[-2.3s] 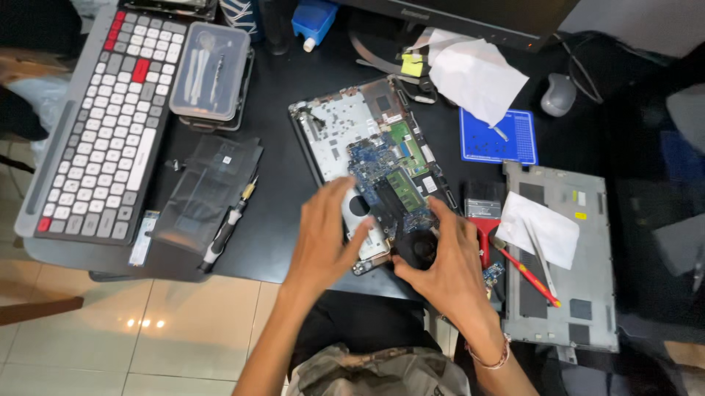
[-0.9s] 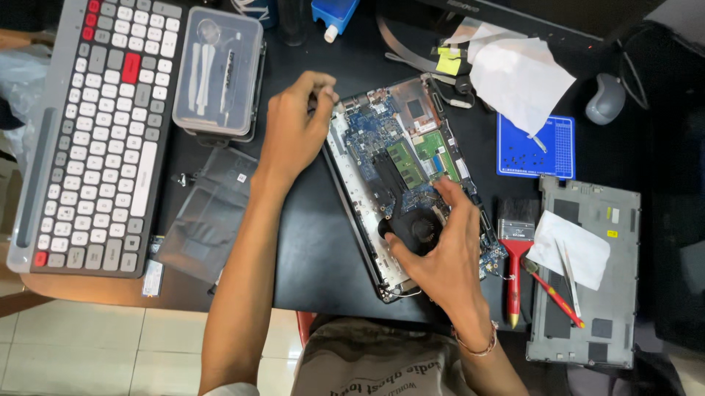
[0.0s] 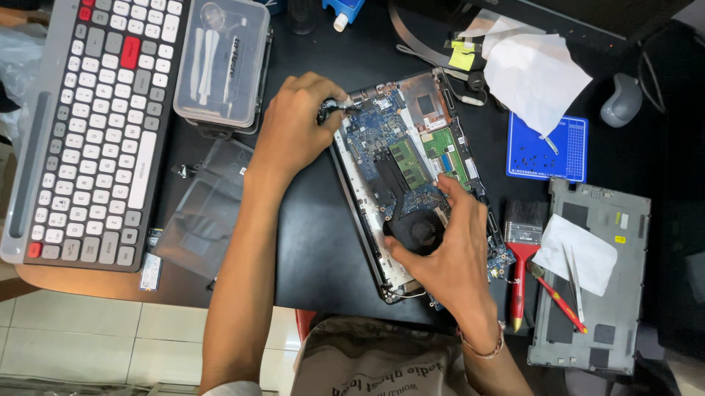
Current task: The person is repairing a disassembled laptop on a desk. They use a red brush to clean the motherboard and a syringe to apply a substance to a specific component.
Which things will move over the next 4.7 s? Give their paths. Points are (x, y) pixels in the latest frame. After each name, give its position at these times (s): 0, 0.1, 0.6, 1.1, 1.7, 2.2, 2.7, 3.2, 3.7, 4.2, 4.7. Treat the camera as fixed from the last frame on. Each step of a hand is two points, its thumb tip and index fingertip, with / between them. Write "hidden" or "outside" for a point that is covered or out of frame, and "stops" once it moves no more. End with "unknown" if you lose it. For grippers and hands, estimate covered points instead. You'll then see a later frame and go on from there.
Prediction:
left hand: (338, 116)/(343, 103) (339, 111)/(342, 102) (339, 102)/(339, 101) (340, 106)/(339, 104) (336, 100)/(337, 103) (333, 98)/(339, 98) (335, 101)/(340, 98) stops
right hand: (387, 241)/(442, 180) (385, 241)/(439, 181) (377, 248)/(427, 185) (387, 240)/(441, 183) (378, 234)/(430, 179) (381, 232)/(432, 174) (370, 237)/(421, 178) (375, 238)/(423, 180) (378, 237)/(425, 182) (376, 233)/(424, 180) (382, 231)/(428, 169)

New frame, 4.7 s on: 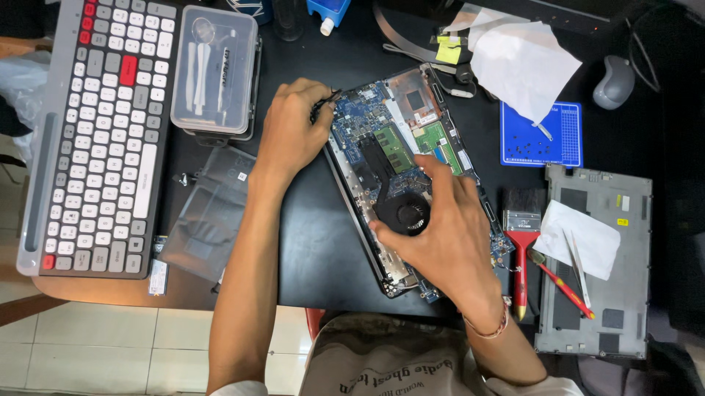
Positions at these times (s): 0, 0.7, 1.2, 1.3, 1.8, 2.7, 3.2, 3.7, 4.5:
blue laptop motherboard with black fan: (398, 180) (398, 183) (394, 184) (394, 184) (397, 181) (397, 184) (390, 183) (383, 188) (383, 188)
left hand: (328, 104)/(336, 100) (330, 107)/(337, 96) (326, 104)/(327, 109) (324, 103)/(325, 109) (320, 104)/(318, 119) (332, 128)/(329, 110) (329, 122)/(331, 112) (321, 108)/(321, 109) (316, 111)/(318, 114)
right hand: (377, 225)/(418, 161) (377, 229)/(417, 168) (375, 232)/(410, 171) (374, 233)/(410, 170) (380, 231)/(411, 165) (380, 230)/(411, 170) (371, 234)/(403, 172) (363, 240)/(397, 179) (361, 235)/(399, 168)

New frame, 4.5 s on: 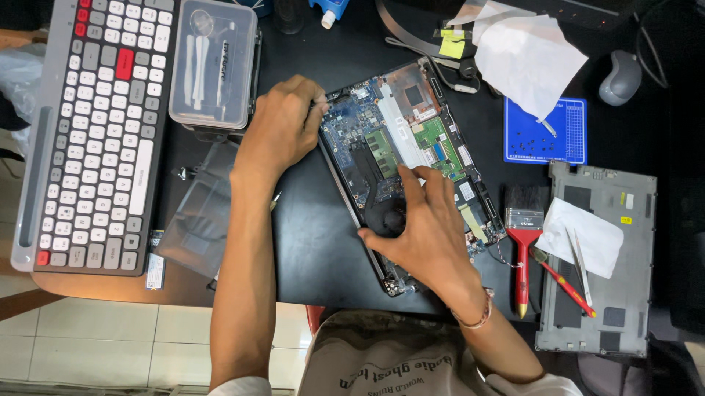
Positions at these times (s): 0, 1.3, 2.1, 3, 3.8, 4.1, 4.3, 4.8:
left hand: (317, 106)/(319, 109) (332, 119)/(336, 87) (433, 310)/(414, 276) (422, 291)/(424, 286) (410, 292)/(405, 293) stops
right hand: (362, 232)/(401, 165) (366, 231)/(398, 175) (420, 241)/(421, 202) (448, 276)/(436, 243) (456, 273)/(448, 253) stops

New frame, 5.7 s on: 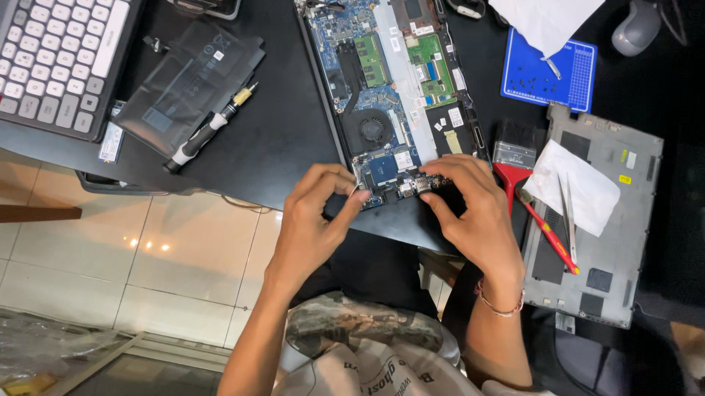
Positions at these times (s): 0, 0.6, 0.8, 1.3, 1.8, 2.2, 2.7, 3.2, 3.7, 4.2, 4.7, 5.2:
left hand: (365, 194)/(354, 200) (379, 204)/(362, 170) (370, 197)/(364, 158) (391, 204)/(386, 175) (409, 202)/(394, 150) (414, 202)/(392, 147) (437, 204)/(428, 167) (477, 244)/(487, 248) (463, 213)/(455, 176) (449, 207)/(444, 166) (450, 188)/(439, 176) (462, 164)/(455, 166)
right hand: (424, 196)/(424, 173) (416, 193)/(419, 173) (413, 195)/(416, 174) (437, 177)/(442, 163) (463, 177)/(461, 168) (459, 178)/(462, 166) (475, 185)/(457, 203) (476, 198)/(506, 192) (485, 188)/(520, 184) (491, 191)/(538, 184) (486, 188)/(526, 174) (494, 188)/(525, 178)

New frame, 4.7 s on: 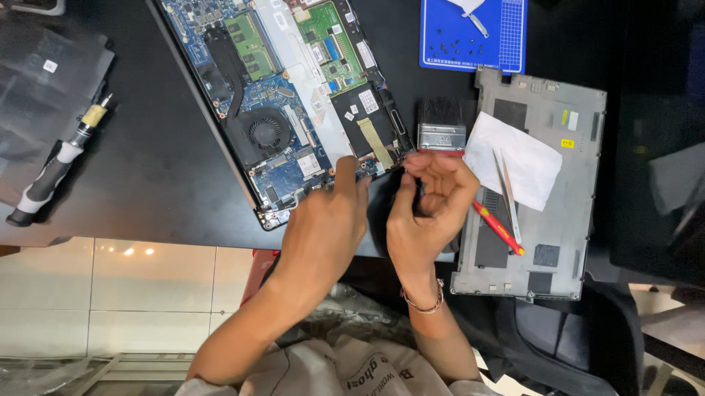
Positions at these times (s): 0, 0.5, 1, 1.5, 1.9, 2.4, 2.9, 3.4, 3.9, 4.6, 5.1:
left hand: (366, 184)/(356, 169) (378, 153)/(373, 155) (361, 174)/(360, 157) (356, 180)/(355, 168) (362, 174)/(357, 160) (362, 173)/(357, 161) (351, 179)/(357, 164) (363, 174)/(366, 181) (381, 176)/(381, 176) (364, 162)/(367, 165) (365, 162)/(377, 165)
right hand: (409, 176)/(444, 159) (416, 177)/(443, 164) (408, 173)/(429, 161) (412, 184)/(417, 179) (386, 179)/(388, 155) (394, 176)/(388, 171) (396, 175)/(384, 165) (409, 195)/(425, 176) (397, 181)/(410, 170) (389, 180)/(396, 157) (389, 180)/(393, 166)

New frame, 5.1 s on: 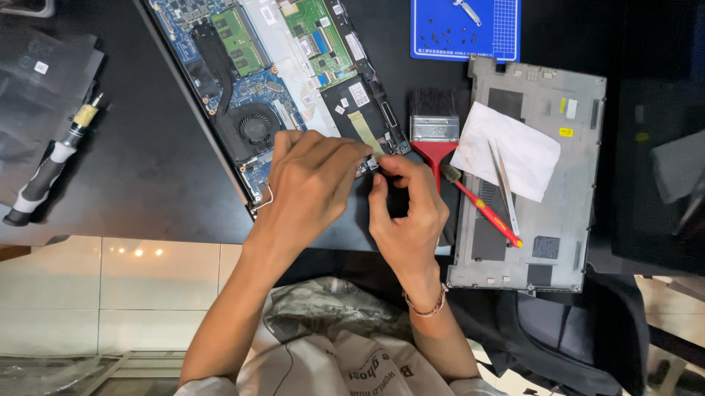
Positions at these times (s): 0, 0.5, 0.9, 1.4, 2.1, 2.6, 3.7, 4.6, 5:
left hand: (356, 155)/(368, 158) (359, 159)/(368, 160) (375, 164)/(375, 163) (376, 160)/(372, 158) (375, 156)/(382, 163) (362, 168)/(371, 162) (251, 211)/(257, 214) (422, 250)/(432, 235) (456, 229)/(446, 227)
right hand: (382, 173)/(385, 160) (381, 174)/(381, 161) (383, 175)/(386, 157) (388, 175)/(390, 157) (404, 180)/(409, 160) (391, 176)/(391, 167) (303, 193)/(294, 184) (442, 243)/(444, 235) (483, 220)/(480, 209)

